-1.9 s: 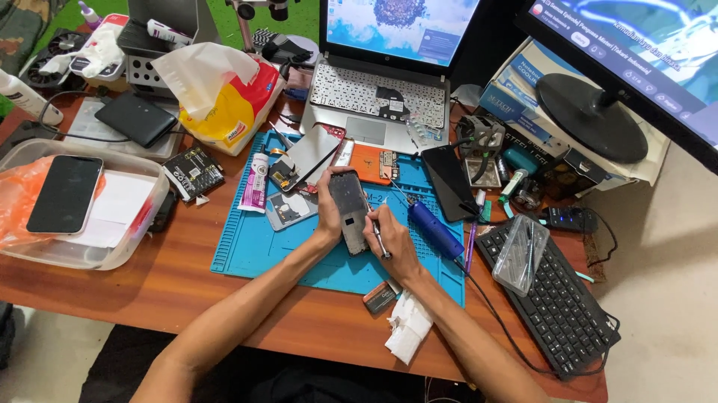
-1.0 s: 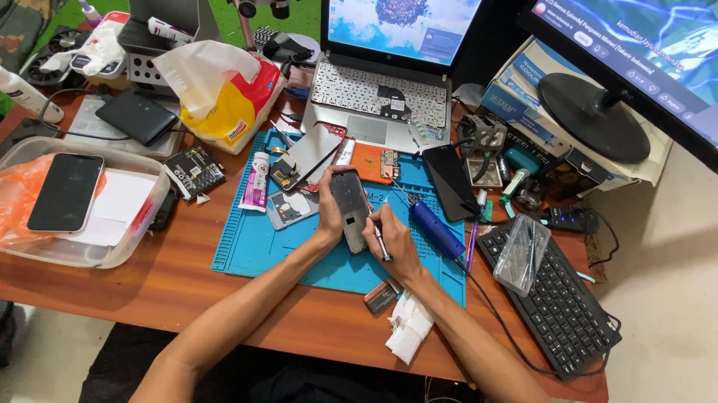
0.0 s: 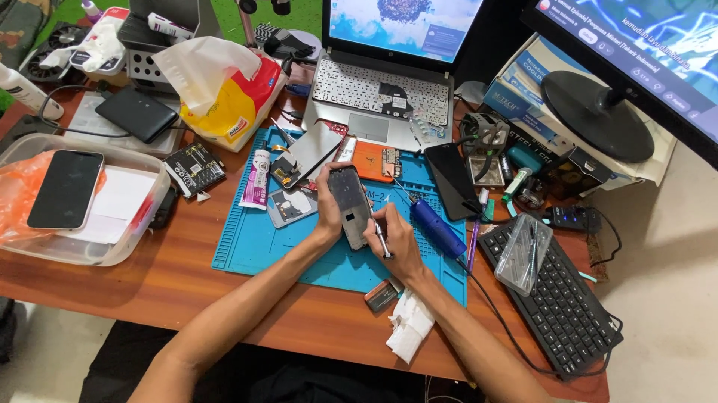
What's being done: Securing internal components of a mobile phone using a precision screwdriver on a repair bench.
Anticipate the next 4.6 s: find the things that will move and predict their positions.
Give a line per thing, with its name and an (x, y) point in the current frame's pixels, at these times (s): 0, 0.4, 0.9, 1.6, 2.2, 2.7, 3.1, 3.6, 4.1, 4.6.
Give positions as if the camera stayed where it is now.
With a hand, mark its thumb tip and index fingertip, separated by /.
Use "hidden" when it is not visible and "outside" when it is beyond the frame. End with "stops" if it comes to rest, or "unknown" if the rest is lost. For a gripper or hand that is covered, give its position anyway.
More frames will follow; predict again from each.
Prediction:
dark gray phone frame: (351, 207) (352, 208) (353, 209) (356, 211) (355, 213) (357, 217) (362, 223) (367, 227) (369, 229) (362, 218)
silver precision screwdriver: (380, 235) (380, 234) (378, 232) (383, 235) (381, 234) (389, 230) (396, 224) stops
left hand: (323, 166)/(352, 162) (324, 167)/(353, 164) (328, 167)/(355, 165) (328, 169)/(356, 165) (329, 170)/(353, 169) (331, 173)/(358, 174) (348, 172)/(377, 178) (360, 179)/(382, 181) (357, 182)/(380, 184) (338, 173)/(363, 171)
right hand: (368, 221)/(372, 219) (368, 222)/(371, 220) (367, 219)/(371, 218) (371, 218)/(375, 219) (369, 219)/(373, 219) (378, 209)/(380, 209) (379, 201)/(380, 206) (382, 201)/(386, 211) (383, 207)/(387, 214) (383, 201)/(385, 218)

